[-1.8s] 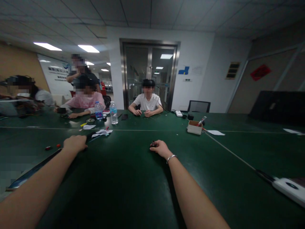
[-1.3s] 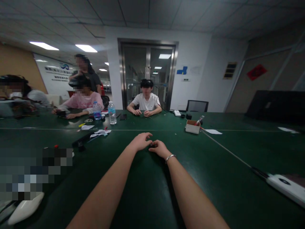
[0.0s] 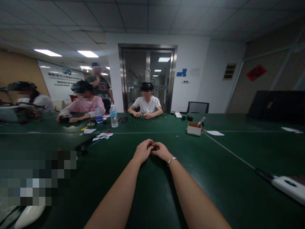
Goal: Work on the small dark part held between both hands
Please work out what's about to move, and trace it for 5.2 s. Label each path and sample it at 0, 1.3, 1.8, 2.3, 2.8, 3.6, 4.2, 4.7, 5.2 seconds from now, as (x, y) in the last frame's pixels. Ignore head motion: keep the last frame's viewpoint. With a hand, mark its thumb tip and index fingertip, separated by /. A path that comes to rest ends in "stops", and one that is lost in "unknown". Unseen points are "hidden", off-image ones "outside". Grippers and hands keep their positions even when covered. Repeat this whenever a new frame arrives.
right hand: (150, 152)/(152, 148) (151, 152)/(150, 148) (150, 150)/(151, 148) (150, 150)/(152, 146) (154, 147)/(153, 143) stops

